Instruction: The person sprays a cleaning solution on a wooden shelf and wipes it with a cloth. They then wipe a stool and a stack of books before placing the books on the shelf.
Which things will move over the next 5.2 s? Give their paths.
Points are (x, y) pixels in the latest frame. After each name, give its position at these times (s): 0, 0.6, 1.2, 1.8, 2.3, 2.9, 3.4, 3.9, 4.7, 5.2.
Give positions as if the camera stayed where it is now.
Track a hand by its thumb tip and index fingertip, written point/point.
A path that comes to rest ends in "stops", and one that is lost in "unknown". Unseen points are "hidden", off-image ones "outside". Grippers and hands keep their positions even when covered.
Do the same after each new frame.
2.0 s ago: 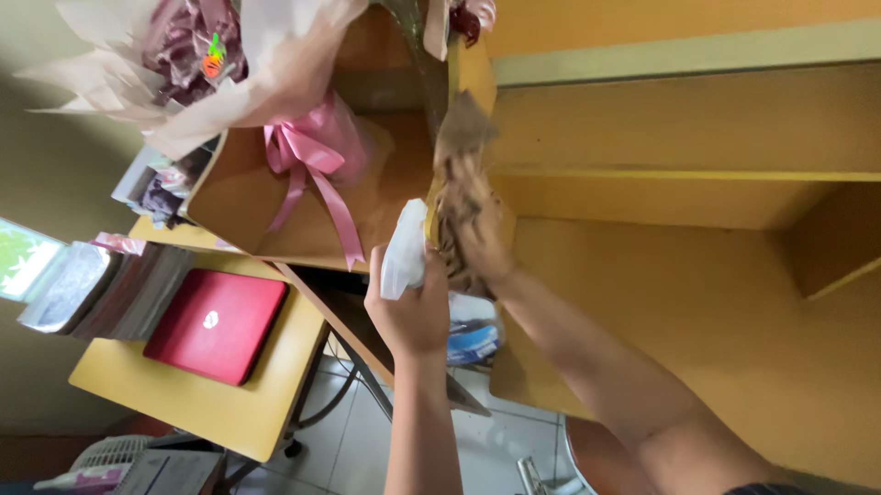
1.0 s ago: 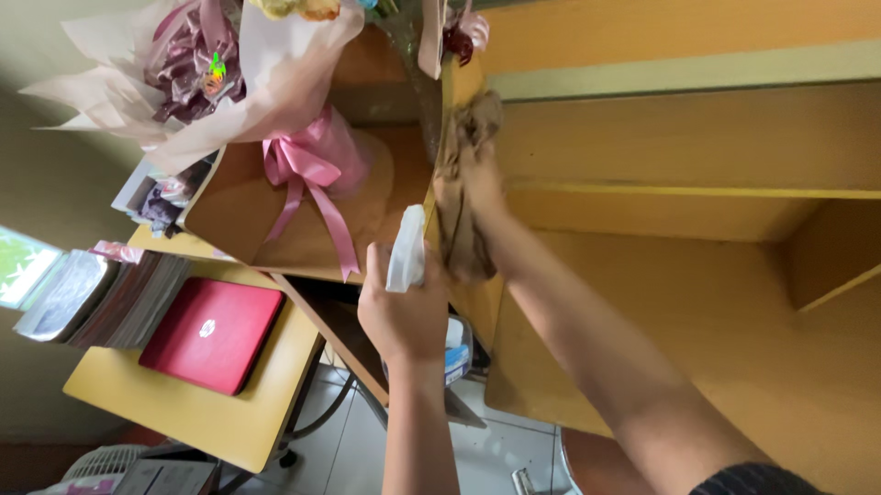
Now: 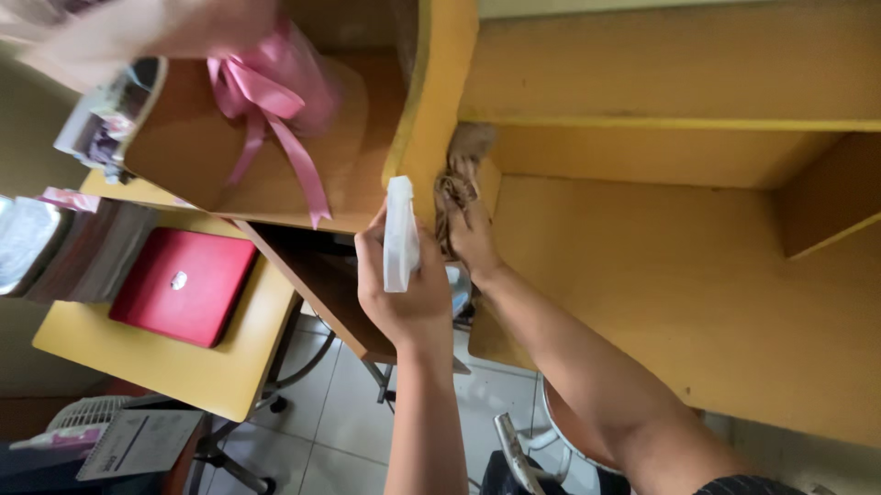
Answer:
clear spray bottle with blue label: (420, 264) (493, 296) (567, 289) (657, 312) (697, 356) (720, 418) (639, 376) (571, 373) (568, 384) (693, 402)
brown cloth: (461, 190) (503, 234) (565, 201) (693, 288) (755, 332) outside (697, 344) (590, 333) (594, 334) outside
left hand: (416, 225)/(391, 210) (494, 277)/(485, 289) (574, 272)/(563, 270) (658, 271)/(633, 265) (696, 309)/(678, 309) (737, 349)/(710, 345) (647, 323)/(637, 311) (585, 323)/(575, 310) (585, 335)/(571, 326) (713, 350)/(696, 342)
right hand: (454, 194)/(459, 168) (493, 216)/(494, 193) (553, 197)/(560, 171) (679, 292)/(705, 269) (726, 322)/(753, 295) outside (669, 346)/(687, 312) (570, 338)/(587, 314) (566, 334)/(573, 301) (872, 358)/outside

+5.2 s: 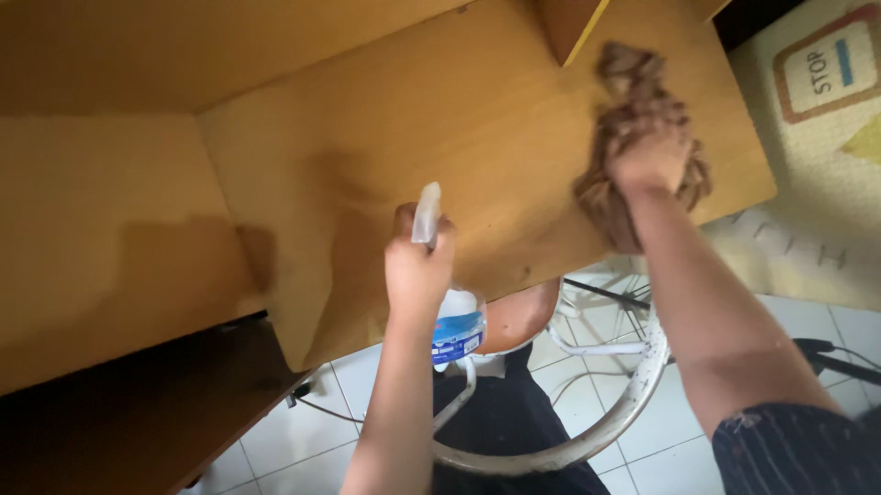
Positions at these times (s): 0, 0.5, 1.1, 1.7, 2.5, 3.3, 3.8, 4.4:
clear spray bottle with blue label: (447, 292) (523, 241) (572, 179) (593, 132) (632, 111) (625, 105) (617, 91) (626, 106)
brown cloth: (640, 148) (657, 165) (676, 88) (666, 59) (678, 80) (672, 95) (655, 53) (700, 88)
left hand: (445, 218)/(429, 215) (525, 172)/(506, 167) (585, 117)/(567, 112) (605, 67)/(589, 61) (656, 31)/(630, 35) (643, 20)/(620, 16) (640, 6)/(618, 0) (656, 29)/(632, 29)
right hand: (619, 134)/(650, 84) (629, 161)/(661, 115) (640, 74)/(683, 24) (638, 35)/(680, 5) (652, 50)/(675, 17) (635, 82)/(646, 47) (617, 33)/(619, 10) (689, 64)/(698, 41)

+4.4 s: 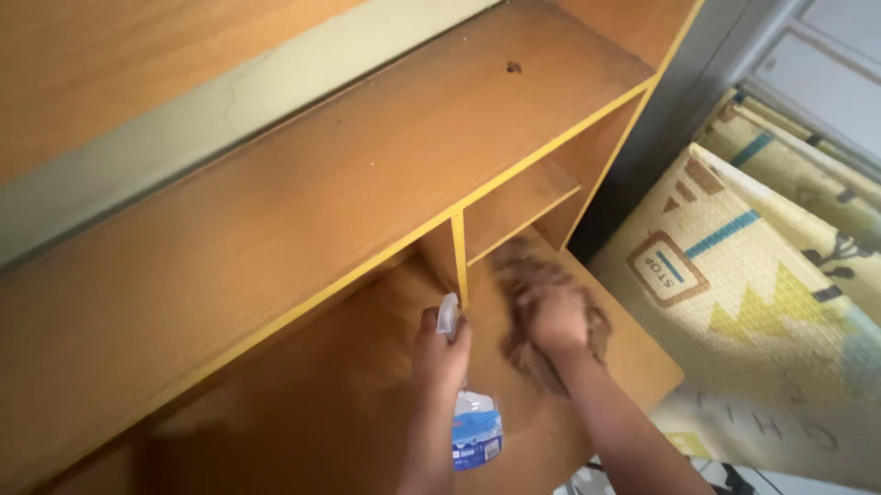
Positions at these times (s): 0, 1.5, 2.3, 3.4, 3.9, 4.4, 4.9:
clear spray bottle with blue label: (468, 396) (522, 364) (584, 294) (422, 329) (427, 329) stops
brown cloth: (548, 313) (566, 252) (641, 274) (522, 225) (506, 232) (527, 204) (523, 201)
left hand: (463, 319)/(448, 315) (517, 236)/(492, 250) (602, 153)/(579, 192) (471, 259)/(408, 226) (449, 262)/(409, 237) (456, 260)/(424, 245) (449, 264)/(416, 249)
right hand: (527, 299)/(527, 272) (565, 217)/(561, 166) (650, 248)/(658, 192) (440, 212)/(448, 190) (448, 231)/(444, 200) (453, 200)/(469, 168) (455, 180)/(472, 130)

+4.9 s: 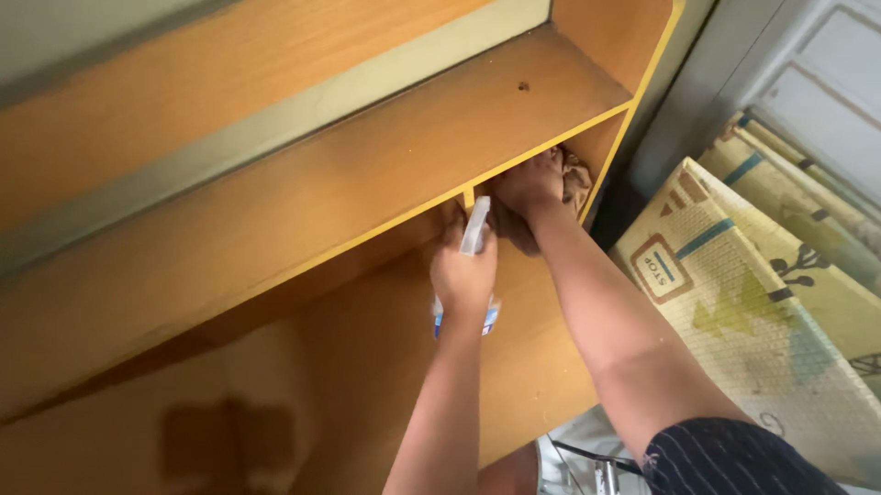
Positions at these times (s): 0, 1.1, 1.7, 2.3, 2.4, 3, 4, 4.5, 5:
brown cloth: (544, 197) (557, 203) (553, 199) (536, 214) (542, 216) (533, 217) (575, 216) (560, 217) (549, 221)
right hand: (495, 177)/(512, 142) (505, 173)/(517, 153) (489, 174)/(504, 141) (493, 224)/(487, 209) (513, 218)/(500, 202) (488, 230)/(488, 218) (552, 207)/(566, 174) (538, 211)/(544, 179) (497, 191)/(504, 170)

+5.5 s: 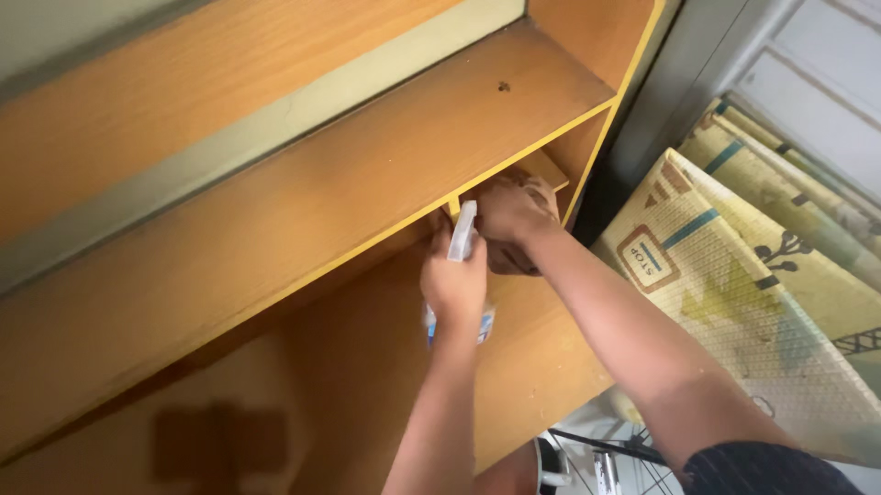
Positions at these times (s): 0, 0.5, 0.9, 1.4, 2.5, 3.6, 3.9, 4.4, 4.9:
clear spray bottle with blue label: (460, 281) (464, 287) (476, 294) (481, 293) (453, 298) (426, 334) (362, 367) (311, 387) (312, 376)
brown cloth: (520, 223) (513, 248) (588, 180) (598, 178) (483, 259) (457, 280) (385, 296) (422, 283) (436, 298)
left hand: (477, 235)/(440, 208) (479, 238)/(447, 210) (484, 237)/(440, 212) (487, 230)/(441, 211) (458, 253)/(445, 226) (404, 280)/(394, 266) (327, 319)/(310, 296) (287, 332)/(278, 317) (294, 323)/(283, 310)
right hand: (483, 215)/(482, 199) (496, 202)/(489, 186) (550, 176)/(548, 149) (550, 178)/(548, 153) (456, 197)/(448, 199) (460, 243)/(459, 239) (380, 299)/(358, 272) (387, 283)/(371, 253) (403, 293)/(387, 272)

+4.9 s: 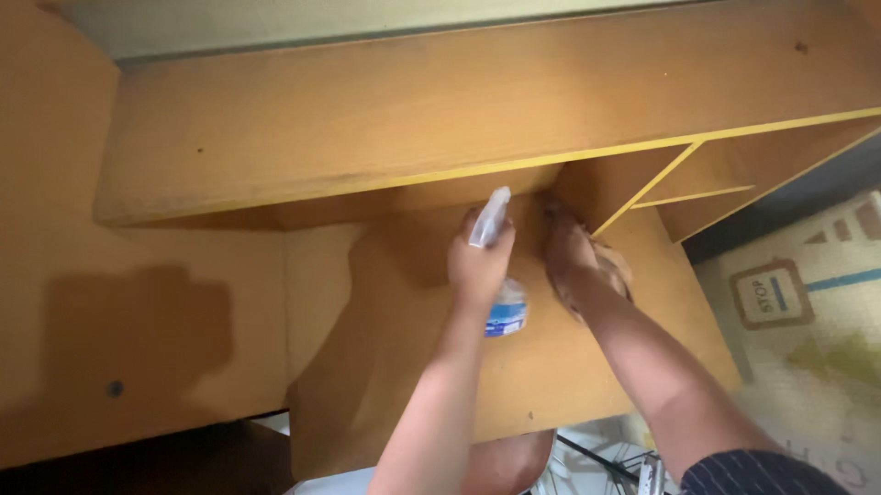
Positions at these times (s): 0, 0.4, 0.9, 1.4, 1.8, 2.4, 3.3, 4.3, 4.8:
clear spray bottle with blue label: (500, 278) (491, 301) (479, 375) (345, 383) (514, 319) (333, 327) (19, 371) outside outside
brown cloth: (589, 261) (559, 286) (546, 350) (688, 262) (846, 259) outside (430, 102) (91, 150) (37, 88)
left hand: (510, 219)/(495, 202) (494, 244)/(483, 233) (493, 293)/(475, 267) (405, 138)/(386, 158) (725, 34)/(569, 117) (381, 99)/(336, 102) outside unknown
right hand: (557, 242)/(545, 215) (537, 307)/(538, 269) (545, 345)/(552, 311) (720, 240)/(761, 175) outside outside (372, 47)/outside outside outside

